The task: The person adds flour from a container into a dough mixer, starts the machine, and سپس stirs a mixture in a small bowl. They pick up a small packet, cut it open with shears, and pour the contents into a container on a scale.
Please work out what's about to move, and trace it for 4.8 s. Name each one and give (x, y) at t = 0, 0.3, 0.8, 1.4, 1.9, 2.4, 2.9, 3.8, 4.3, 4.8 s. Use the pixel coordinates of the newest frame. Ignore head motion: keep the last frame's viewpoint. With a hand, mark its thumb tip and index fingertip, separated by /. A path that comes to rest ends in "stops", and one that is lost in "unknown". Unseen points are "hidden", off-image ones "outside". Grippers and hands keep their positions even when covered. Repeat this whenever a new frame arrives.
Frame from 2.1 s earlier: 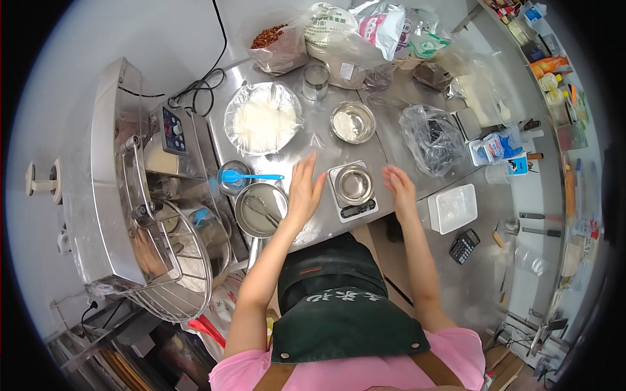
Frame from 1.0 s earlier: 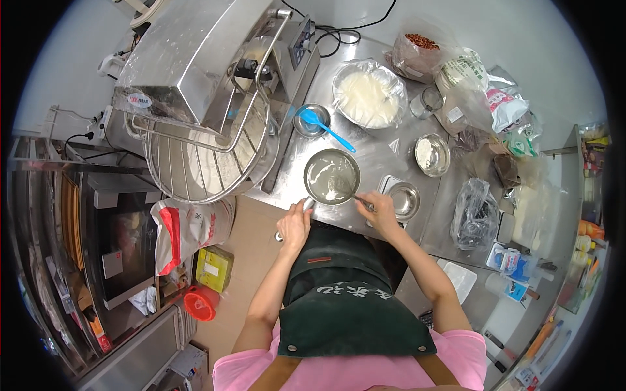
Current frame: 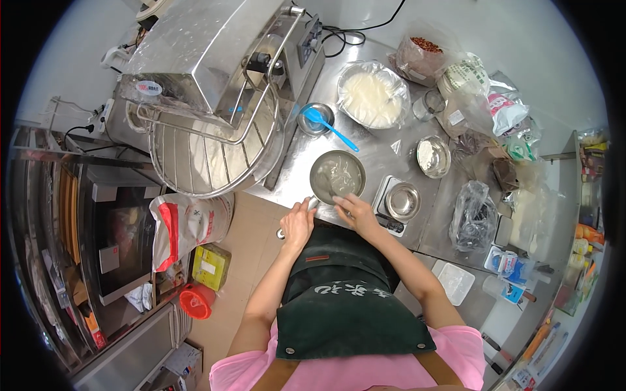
metal whisk: (333, 193) (354, 190) (350, 195) (337, 198) (350, 189) (355, 184) (347, 178) (338, 197) (337, 186) (348, 180)
right hand: (341, 208)/(338, 198) (357, 201)/(357, 193) (358, 207)/(358, 198) (348, 213)/(347, 203) (353, 206)/(354, 196) (358, 195)/(358, 187) (350, 195)/(350, 185) (349, 209)/(348, 198) (346, 201)/(345, 191) (350, 198)/(350, 188)

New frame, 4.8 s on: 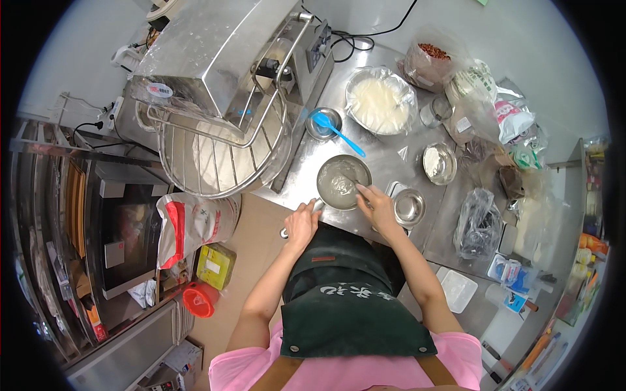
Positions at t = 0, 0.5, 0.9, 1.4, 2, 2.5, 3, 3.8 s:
metal whisk: (356, 185) (356, 200) (346, 204) (360, 191) (354, 189) (348, 203) (362, 187) (350, 199)
right hand: (357, 202)/(357, 192) (361, 209)/(361, 199) (358, 214)/(358, 204) (361, 209)/(362, 199) (358, 211)/(357, 201) (354, 219)/(353, 210) (372, 192)/(368, 188) (363, 203)/(361, 199)

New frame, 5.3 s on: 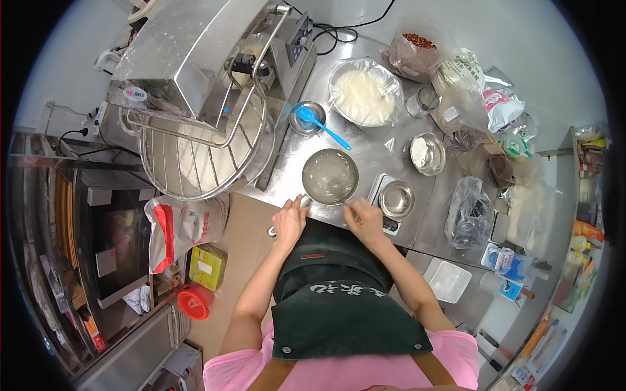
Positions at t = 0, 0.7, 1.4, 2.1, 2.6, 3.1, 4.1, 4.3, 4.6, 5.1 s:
metal whisk: (341, 198) (342, 191) (347, 187) (353, 183) (331, 195) (344, 182) (342, 193) (349, 192) (345, 184) (329, 193)
right hand: (344, 210)/(344, 205) (339, 205)/(344, 204) (353, 196)/(354, 191) (358, 193)/(358, 191) (337, 209)/(338, 204) (341, 203)/(343, 197) (352, 199)/(352, 194) (355, 200)/(355, 195) (342, 205)/(345, 200) (333, 208)/(334, 202)

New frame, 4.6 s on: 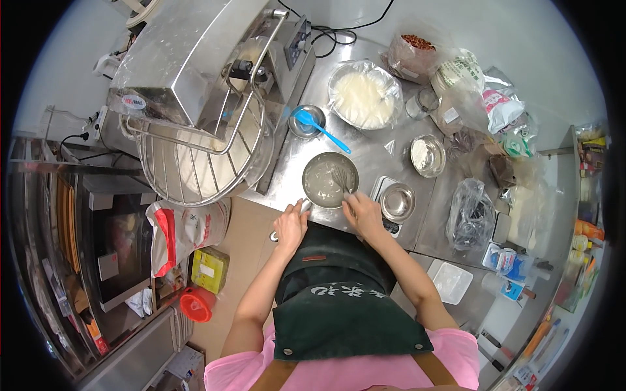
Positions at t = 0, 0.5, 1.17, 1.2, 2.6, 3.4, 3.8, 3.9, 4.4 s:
metal whisk: (344, 188) (328, 197) (345, 197) (350, 191) (333, 199) (341, 199) (329, 196) (343, 184) (322, 201)
right hand: (342, 208)/(345, 203) (333, 211)/(334, 206) (355, 198)/(353, 196) (355, 198)/(353, 195) (337, 211)/(341, 208) (355, 200)/(354, 199) (333, 210)/(335, 204) (335, 205)/(338, 201) (326, 215)/(332, 214)

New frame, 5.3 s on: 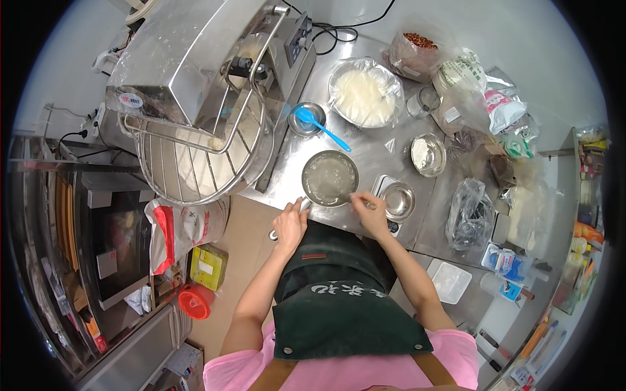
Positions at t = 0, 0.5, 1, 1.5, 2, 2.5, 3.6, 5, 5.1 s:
metal whisk: (345, 195) (348, 191) (350, 190) (331, 192) (332, 200) (352, 184) (324, 193) (338, 197) (334, 193)
right hand: (358, 194)/(355, 196) (357, 191)/(353, 192) (355, 198)/(355, 196) (335, 208)/(339, 204) (343, 206)/(344, 203) (359, 190)/(356, 190) (331, 206)/(333, 203) (345, 204)/(347, 201) (339, 206)/(341, 202)

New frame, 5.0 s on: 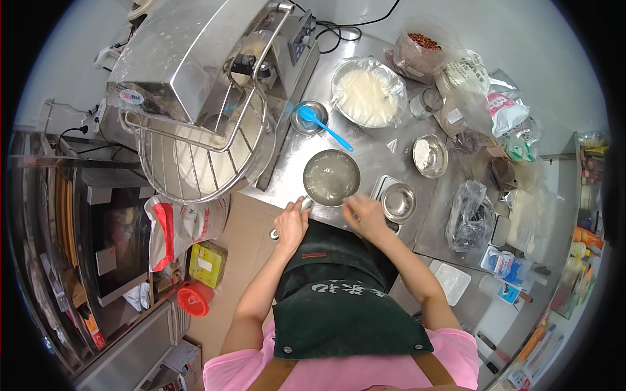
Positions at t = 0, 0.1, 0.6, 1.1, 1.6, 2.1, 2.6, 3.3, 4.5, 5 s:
metal whisk: (338, 196) (334, 193) (353, 179) (353, 183) (332, 201) (343, 179) (347, 191) (343, 195) (343, 192) (346, 183)
right hand: (346, 203)/(348, 201) (339, 205)/(341, 202) (358, 185)/(357, 185) (358, 195)/(359, 193) (339, 210)/(343, 206) (340, 200)/(344, 198) (345, 204)/(348, 201) stops

